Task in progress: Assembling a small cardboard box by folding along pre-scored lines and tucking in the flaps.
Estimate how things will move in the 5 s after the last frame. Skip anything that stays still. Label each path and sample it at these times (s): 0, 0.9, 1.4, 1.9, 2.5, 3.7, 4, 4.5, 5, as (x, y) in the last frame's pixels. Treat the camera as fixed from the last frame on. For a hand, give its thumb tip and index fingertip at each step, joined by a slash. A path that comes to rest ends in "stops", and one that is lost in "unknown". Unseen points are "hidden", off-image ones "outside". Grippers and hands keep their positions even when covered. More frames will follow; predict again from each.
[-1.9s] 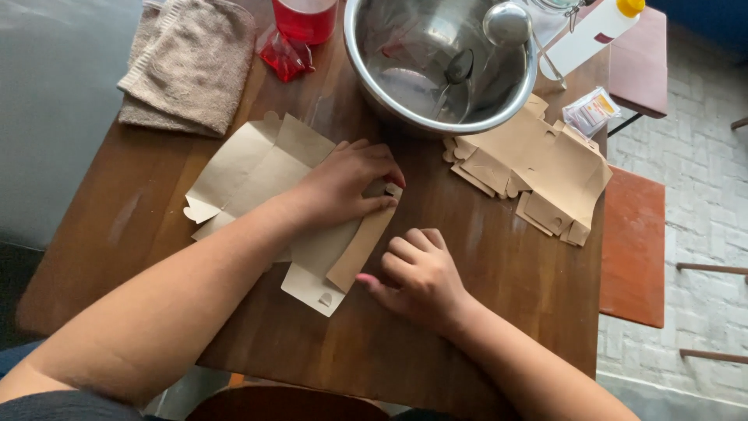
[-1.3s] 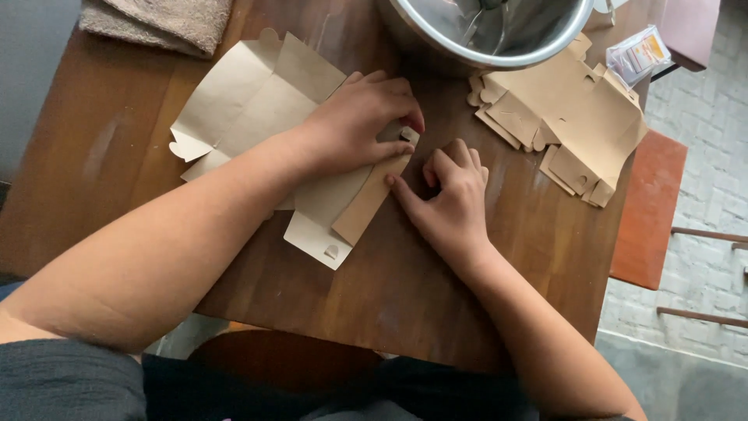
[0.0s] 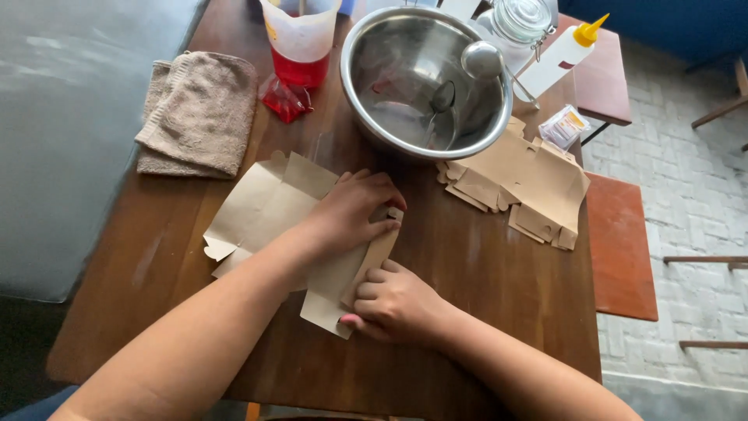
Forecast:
right hand: (345, 318)/(373, 317) (349, 325)/(371, 327) (372, 259)/(389, 268) (346, 335)/(370, 335) (368, 276)/(388, 282) (345, 324)/(361, 319) (346, 314)/(372, 303) (369, 267)/(405, 259) (386, 233)/(419, 238)

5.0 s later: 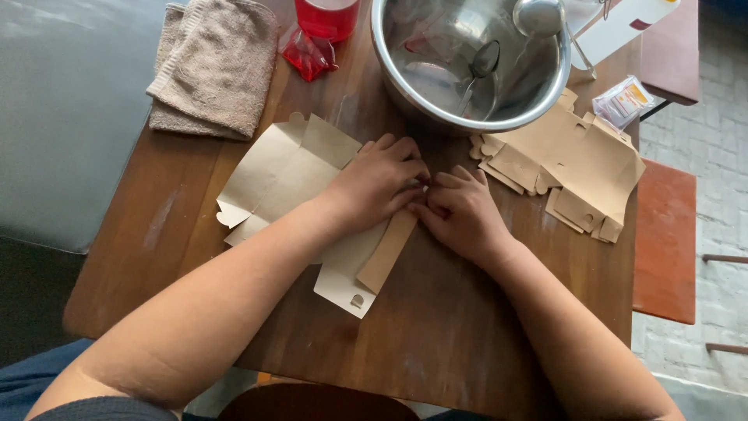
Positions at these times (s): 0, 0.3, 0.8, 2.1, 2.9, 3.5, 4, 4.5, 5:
left hand: (418, 192)/(420, 179) (417, 194)/(415, 181) (420, 199)/(412, 188) (418, 198)/(408, 186) (420, 201)/(410, 192) (422, 199)/(410, 186) stops
right hand: (410, 209)/(446, 216) (397, 230)/(429, 237) (396, 233)/(425, 235) (370, 275)/(398, 280) (369, 268)/(413, 278) (367, 289)/(402, 291) (397, 236)/(435, 241) (366, 297)/(389, 298) (395, 237)/(419, 247)

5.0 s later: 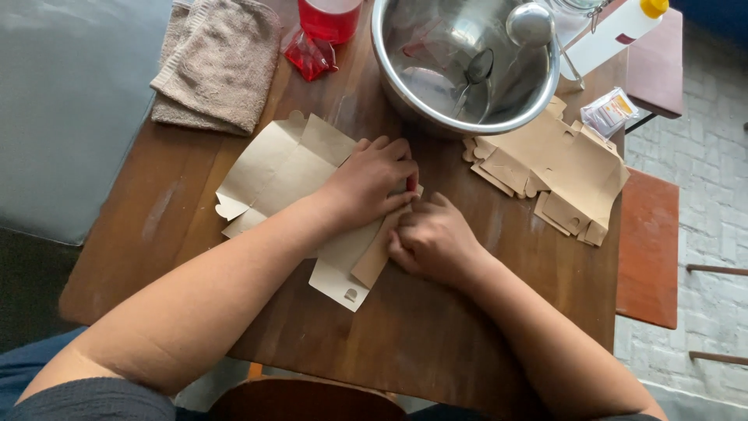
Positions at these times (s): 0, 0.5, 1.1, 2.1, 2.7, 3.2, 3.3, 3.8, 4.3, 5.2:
left hand: (414, 197)/(406, 184) (415, 197)/(407, 184) (415, 199)/(408, 180) (416, 204)/(411, 185) (413, 208)/(408, 195) (387, 218)/(411, 206) (388, 221)/(408, 205) (392, 221)/(411, 205) stops
right hand: (389, 233)/(412, 244) (367, 270)/(389, 280) (380, 250)/(396, 256) (416, 216)/(423, 233) (391, 244)/(409, 251) (360, 291)/(390, 300) (369, 277)/(395, 287) (375, 271)/(402, 283) (383, 254)/(406, 269) (393, 239)/(413, 255)

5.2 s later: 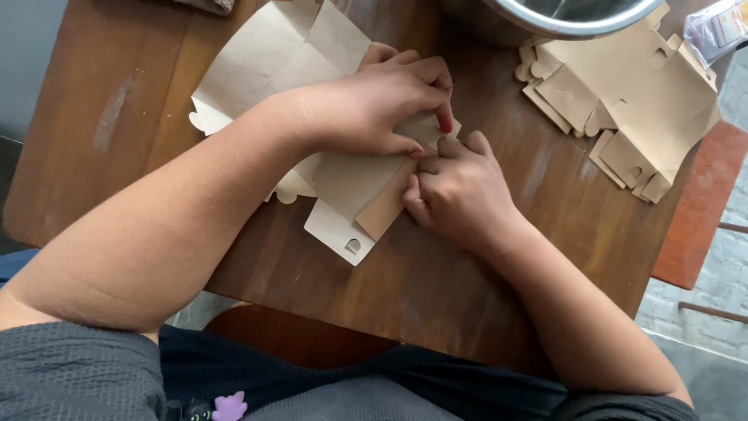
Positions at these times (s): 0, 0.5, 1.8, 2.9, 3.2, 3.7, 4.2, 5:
unfolded cardboard box blank: (323, 119) (321, 119) (325, 119) (328, 123) (342, 111) (381, 179) (416, 224) (398, 210)
left hand: (419, 153)/(437, 133) (415, 159)/(442, 135) (414, 149)/(440, 132) (419, 142)/(435, 107) (411, 106)/(427, 89) (401, 145)/(406, 109) (404, 125)/(439, 97) (432, 119)/(454, 119)
right hand: (413, 174)/(436, 195) (367, 245)/(391, 255) (404, 180)/(425, 197) (363, 236)/(400, 218) (417, 209)/(446, 163) (491, 176)/(504, 168) (497, 154)/(505, 113) (467, 172)/(487, 127)

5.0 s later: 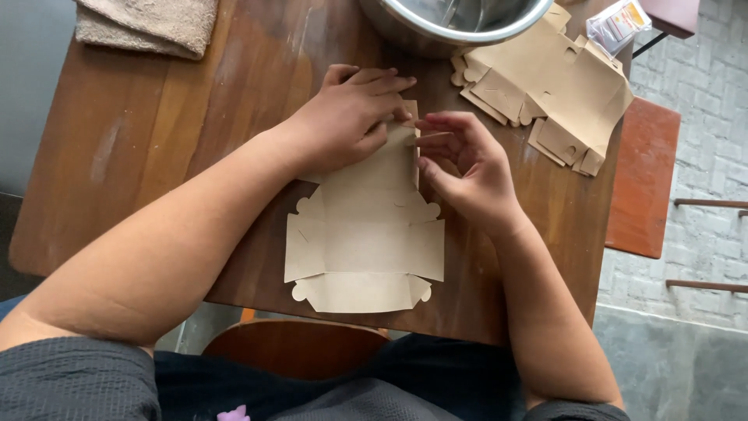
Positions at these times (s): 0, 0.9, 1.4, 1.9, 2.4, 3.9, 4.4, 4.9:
unfolded cardboard box blank: (367, 205) (359, 204) (324, 201) stops
left hand: (385, 125)/(405, 123) (390, 156)/(405, 119) (381, 169)/(408, 136) (384, 177)/(411, 146) (386, 173)/(415, 135) stops
right hand: (419, 163)/(428, 123) (403, 172)/(404, 142) (396, 187)/(397, 155) (393, 221)/(386, 208) (413, 162)/(408, 162) (416, 168)/(416, 168) (391, 208)/(390, 203) (409, 164)/(420, 168)

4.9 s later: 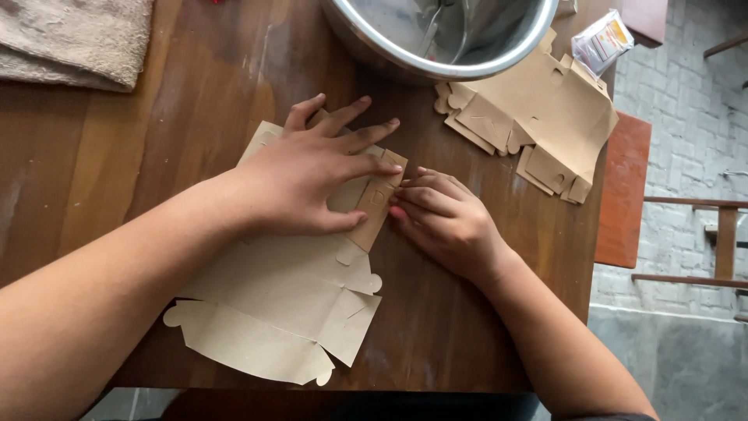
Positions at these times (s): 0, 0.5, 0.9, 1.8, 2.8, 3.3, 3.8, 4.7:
right hand: (391, 209)/(403, 214) (375, 252)/(393, 255) (399, 229)/(406, 230) (376, 215)/(408, 175) (376, 268)/(370, 255) (374, 272)/(377, 275) (397, 220)/(401, 232) (391, 226)/(396, 233)

